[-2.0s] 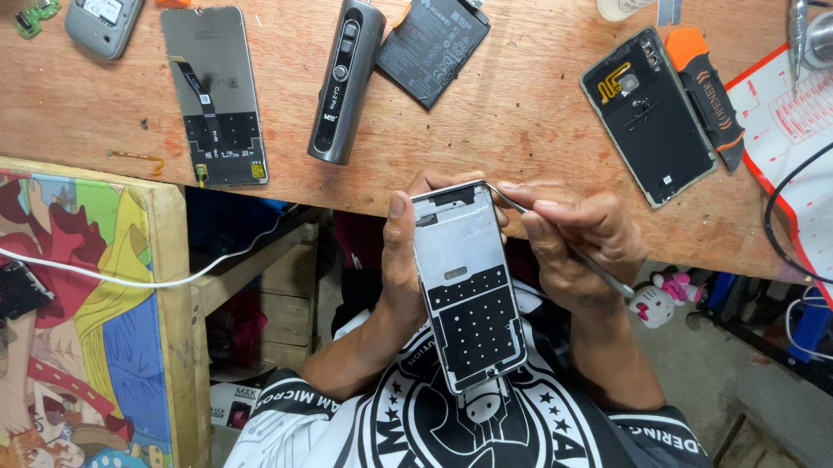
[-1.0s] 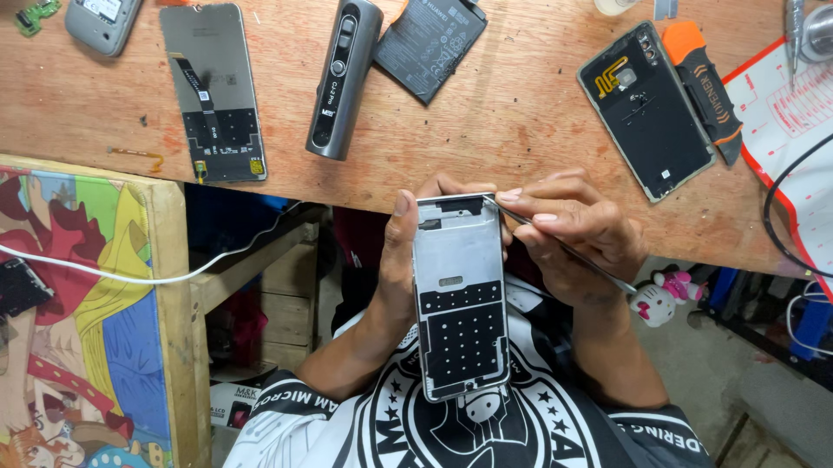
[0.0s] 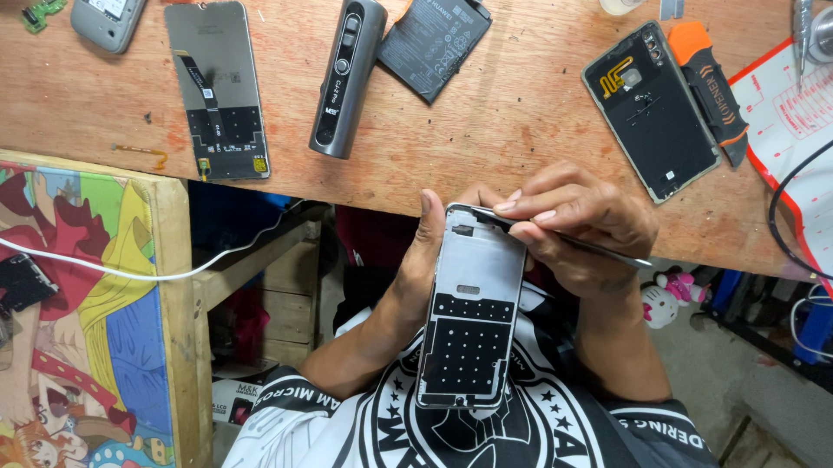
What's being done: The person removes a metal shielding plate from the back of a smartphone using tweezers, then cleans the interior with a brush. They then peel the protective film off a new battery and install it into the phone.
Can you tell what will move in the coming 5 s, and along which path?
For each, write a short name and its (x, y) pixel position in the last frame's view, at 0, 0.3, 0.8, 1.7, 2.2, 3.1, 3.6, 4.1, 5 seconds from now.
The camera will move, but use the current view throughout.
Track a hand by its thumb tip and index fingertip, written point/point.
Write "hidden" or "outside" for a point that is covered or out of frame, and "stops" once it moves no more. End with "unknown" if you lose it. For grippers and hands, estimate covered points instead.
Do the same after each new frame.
opened smartphone chassis: (472, 307) (483, 318) (479, 298) (481, 302) (478, 287) (445, 231) (412, 211) (418, 215) (412, 212)
metal tweezers: (566, 238) (551, 243) (550, 238) (551, 239) (562, 241) (555, 293) (566, 301) (573, 289) (551, 293)
left hand: (420, 196)/(507, 231) (440, 189)/(500, 241) (419, 184)/(509, 196) (426, 187)/(518, 211) (426, 184)/(513, 192) (365, 187)/(444, 129) (307, 172)/(398, 116) (330, 243)/(392, 127) (335, 258)/(376, 134)
right hand: (513, 230)/(541, 215) (497, 238)/(523, 228) (500, 229)/(528, 218) (495, 237)/(517, 227) (509, 217)/(535, 223) (514, 250)/(539, 266) (525, 257)/(547, 271) (529, 250)/(547, 262) (515, 242)/(531, 263)

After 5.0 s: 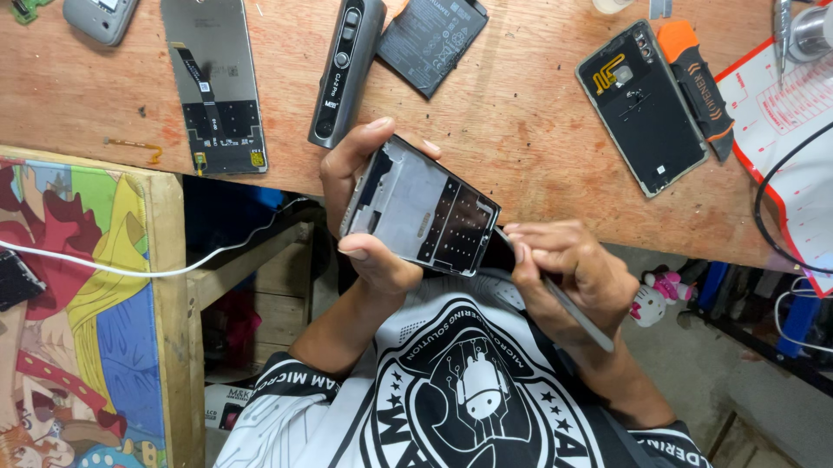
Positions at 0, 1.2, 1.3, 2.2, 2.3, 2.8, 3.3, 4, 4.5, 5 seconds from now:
opened smartphone chassis: (420, 208) (446, 218) (447, 218) (430, 206) (427, 205) (409, 174) (413, 184) (384, 191) (396, 202) (403, 194)
metal tweezers: (554, 289) (504, 255) (506, 255) (503, 246) (502, 244) (502, 231) (508, 230) (594, 217) (570, 195) (574, 205)
left hand: (347, 254)/(383, 132) (468, 279)/(438, 169) (469, 281)/(439, 171) (433, 256)/(403, 151) (424, 253)/(394, 146) (377, 198)/(355, 101) (394, 218)/(362, 110) (282, 227)/(300, 121) (271, 223)/(315, 123) (276, 194)/(331, 104)
right hand: (518, 240)/(534, 260) (482, 227)/(490, 219) (482, 227)/(491, 222) (478, 217)/(489, 214) (480, 219)/(488, 215) (481, 200)/(490, 202) (485, 205)/(493, 204) (572, 214)/(565, 173) (519, 189)/(537, 179) (525, 193)/(547, 185)

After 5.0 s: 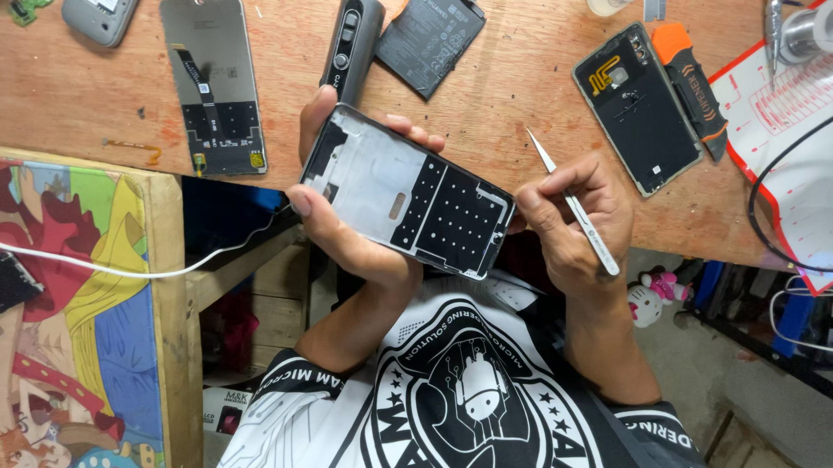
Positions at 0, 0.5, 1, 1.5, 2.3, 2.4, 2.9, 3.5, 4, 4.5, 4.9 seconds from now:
opened smartphone chassis: (405, 192) (419, 184) (417, 186) (453, 194) (534, 184) (531, 181) (477, 187) (486, 207) (497, 211) (507, 215) (535, 210)
metal tweezers: (574, 203) (584, 205) (575, 205) (611, 189) (635, 140) (645, 134) (613, 187) (612, 149) (632, 151) (620, 175) (655, 191)
left hand: (279, 191)/(333, 101) (303, 193)/(415, 81) (283, 201)/(407, 87) (335, 247)/(399, 129) (535, 263)/(520, 163) (532, 250)/(508, 147) (422, 180)/(513, 178) (432, 203)/(519, 203) (452, 207)/(526, 197) (461, 201)/(522, 196) (505, 218)/(517, 180)
right hand: (525, 192)/(547, 183) (543, 200)/(566, 184) (539, 204)/(560, 188) (613, 198)/(597, 166) (562, 187)/(618, 117) (568, 179)/(624, 106) (543, 209)/(593, 167) (538, 138)/(579, 133) (568, 151)/(614, 129) (543, 173)/(596, 139) (565, 174)/(633, 154)

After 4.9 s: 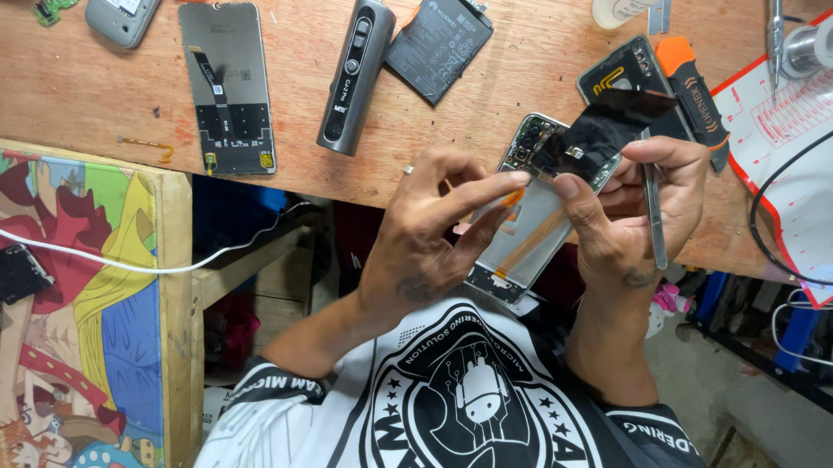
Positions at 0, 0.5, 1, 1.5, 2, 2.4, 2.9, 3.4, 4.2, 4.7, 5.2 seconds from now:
opened smartphone chassis: (536, 212) (530, 228) (530, 234) (541, 197) (532, 202) (534, 194) (511, 194) (505, 184) (509, 196) (483, 186) (440, 191)
metal tweezers: (652, 195) (630, 177) (631, 183) (640, 197) (646, 176) (641, 170) (608, 154) (602, 176) (588, 173) (572, 192) (566, 164)
left hand: (507, 217)/(519, 179) (487, 223)/(506, 204) (482, 236)/(499, 221) (510, 191)/(489, 189) (501, 186)/(497, 171) (504, 208)/(503, 179) (489, 165)/(495, 150) (482, 180)/(474, 143) (492, 204)/(480, 163) (453, 174)/(453, 146) (407, 186)/(407, 154)
right hand: (566, 177)/(631, 160) (552, 193)/(612, 164) (554, 190)/(606, 158) (566, 201)/(633, 179) (559, 182)/(631, 157) (566, 157)/(626, 138) (556, 146)/(597, 124) (563, 186)/(593, 153) (541, 160)/(581, 158) (526, 210)/(563, 175) (575, 190)/(549, 151)

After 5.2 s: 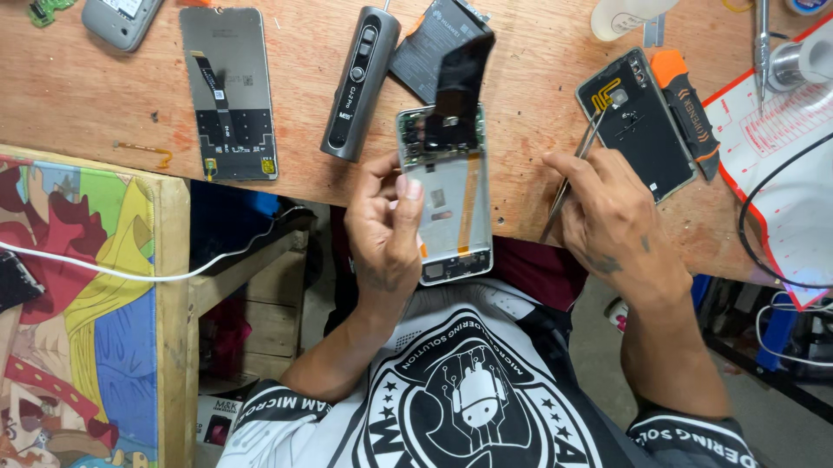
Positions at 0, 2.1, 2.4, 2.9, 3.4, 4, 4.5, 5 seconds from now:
opened smartphone chassis: (445, 195) (395, 182) (396, 175) (429, 155) (483, 123) (486, 119) (491, 123) (473, 123)
metal tweezers: (574, 169) (554, 121) stops
black phone battery with orange tab: (427, 49) outside outside (521, 44) (492, 172) (489, 176) (492, 184) (478, 181)
left hand: (413, 189)/(411, 157) (361, 191)/(354, 159) (364, 179)/(358, 149) (400, 156)/(412, 148) (463, 159)/(457, 118) (450, 152)/(468, 118) (457, 156)/(471, 123) (442, 158)/(451, 127)
right hand: (575, 195)/(551, 157) (439, 17)/outside (439, 16)/outside (553, 54)/(585, 55) (522, 178)/(549, 153) (508, 187)/(523, 152) (533, 198)/(523, 188) (504, 206)/(516, 190)

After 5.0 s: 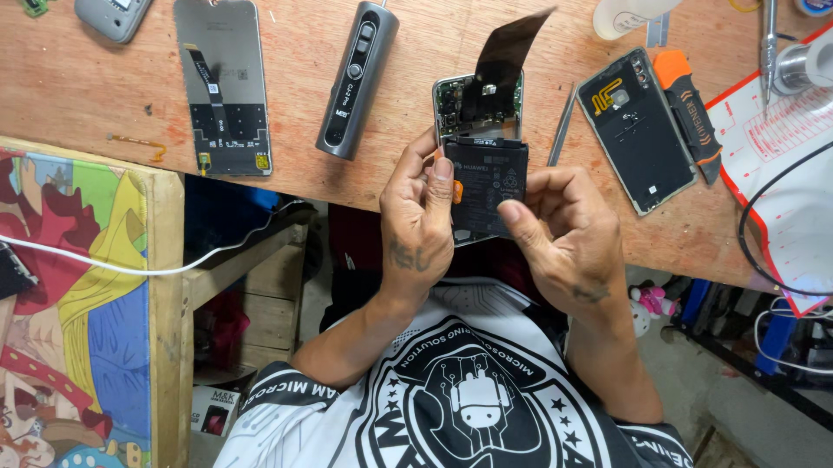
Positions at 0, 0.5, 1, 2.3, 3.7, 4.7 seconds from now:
opened smartphone chassis: (479, 125) (375, 134) (398, 148) (449, 107) (486, 112) (486, 112)
black phone battery with orange tab: (485, 186) (638, 138) (577, 182) (645, 149) (653, 149) (667, 148)
grey cordless rotary tool: (357, 81) (357, 81) (357, 81) (352, 73) (371, 60) (371, 60)
left hand: (447, 159)/(457, 128) (337, 142)/(338, 96) (359, 144)/(364, 100) (410, 83)/(411, 33) outside outside
right hand: (509, 210)/(522, 193) (649, 172)/(662, 145) (607, 192)/(587, 174) (671, 157)/(661, 151) (676, 157)/(669, 145) (688, 157)/(678, 151)

